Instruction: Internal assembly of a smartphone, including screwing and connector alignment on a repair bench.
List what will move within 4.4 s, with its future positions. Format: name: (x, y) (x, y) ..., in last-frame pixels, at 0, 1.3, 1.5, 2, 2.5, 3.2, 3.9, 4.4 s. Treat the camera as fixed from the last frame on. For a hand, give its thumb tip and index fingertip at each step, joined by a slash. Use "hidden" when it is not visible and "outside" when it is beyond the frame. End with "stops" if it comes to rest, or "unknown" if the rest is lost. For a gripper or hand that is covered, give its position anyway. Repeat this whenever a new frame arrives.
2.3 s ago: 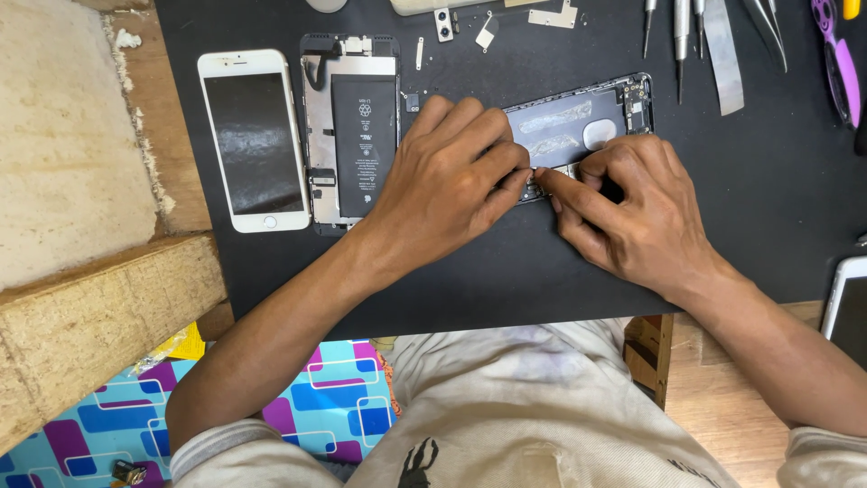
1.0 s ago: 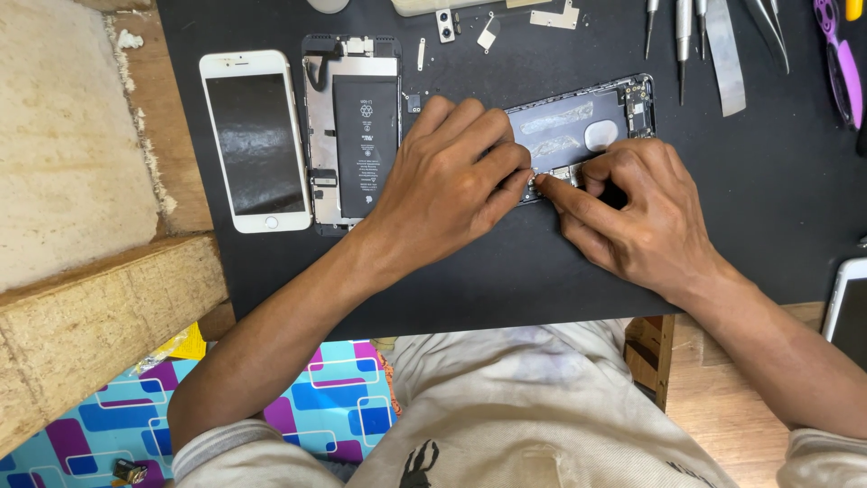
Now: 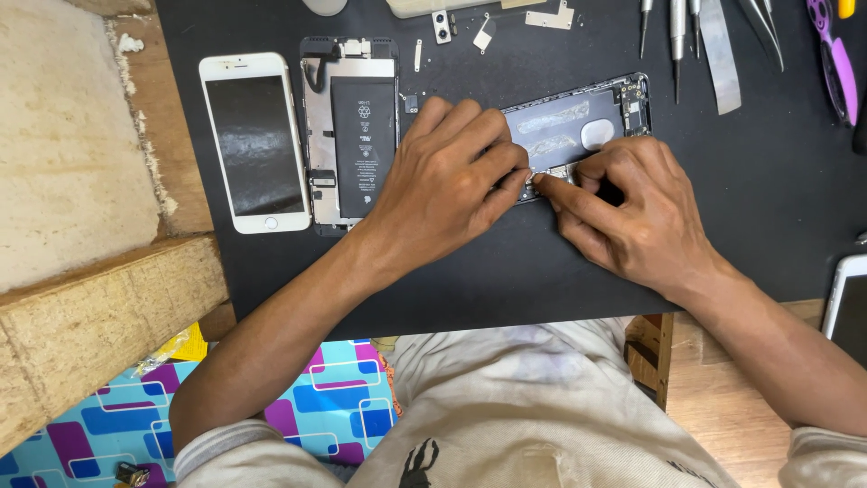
right hand: (561, 185)/(546, 183) (557, 188)/(556, 168) (556, 191)/(556, 169) (557, 190)/(553, 175) stops

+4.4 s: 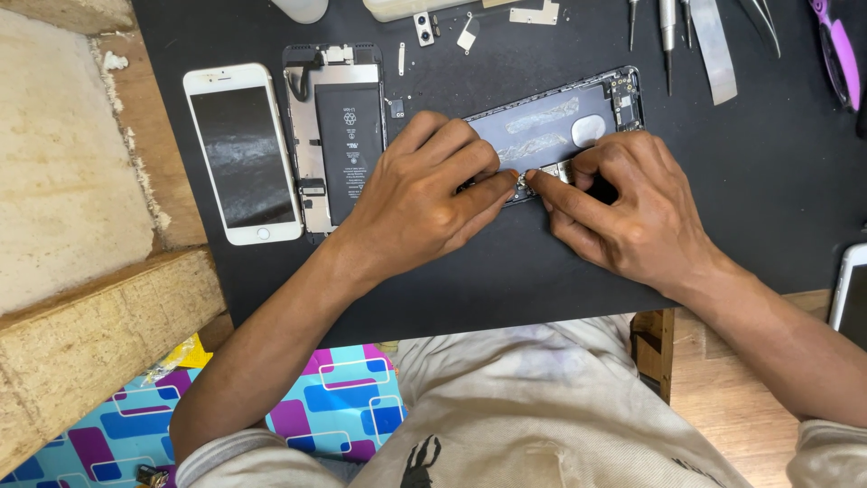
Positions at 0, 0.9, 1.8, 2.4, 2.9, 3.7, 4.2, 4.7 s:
left hand: (517, 174)/(505, 180) (517, 174)/(511, 179) (516, 175)/(505, 185) (515, 174)/(502, 183) (513, 170)/(504, 180) (515, 174)/(515, 177) (515, 168)/(510, 166) (535, 209)/(516, 167)
right hand: (554, 182)/(537, 176) (555, 184)/(537, 177) (554, 185)/(533, 177) (550, 190)/(534, 179) (547, 191)/(538, 173) (552, 186)/(533, 176) (551, 188)/(535, 176) (555, 186)/(561, 149)

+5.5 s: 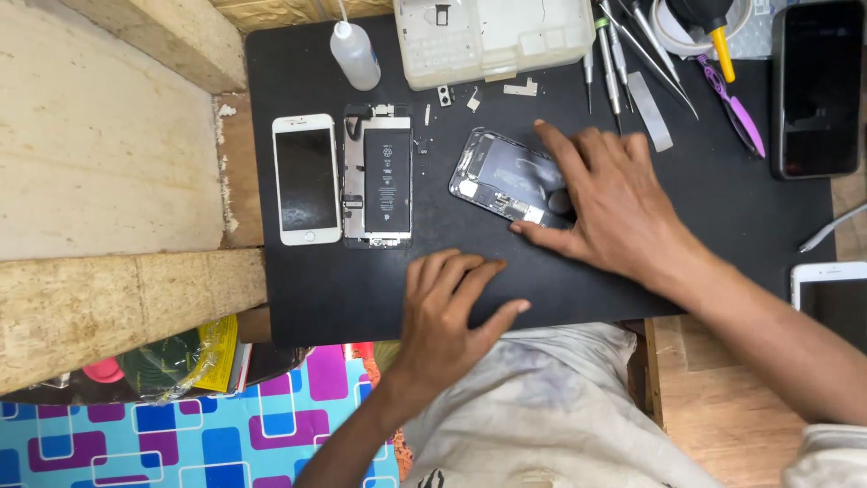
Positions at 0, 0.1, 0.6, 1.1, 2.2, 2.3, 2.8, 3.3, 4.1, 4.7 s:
opened smartphone rear housing with logic board: (522, 186) (517, 188) (518, 236) (526, 228) (512, 228) stops
left hand: (527, 300)/(503, 265) (547, 310)/(486, 240) (527, 295)/(478, 219) (500, 240)/(515, 188) (524, 218)/(515, 194) (524, 207)/(516, 194) (526, 202)/(518, 193) (527, 201)/(521, 191) (527, 203)/(522, 193) (523, 208)/(519, 197)
right hand: (515, 228)/(539, 125) (506, 230)/(545, 122) (562, 255)/(559, 189) (548, 224)/(549, 213) (544, 217)/(540, 207) stops

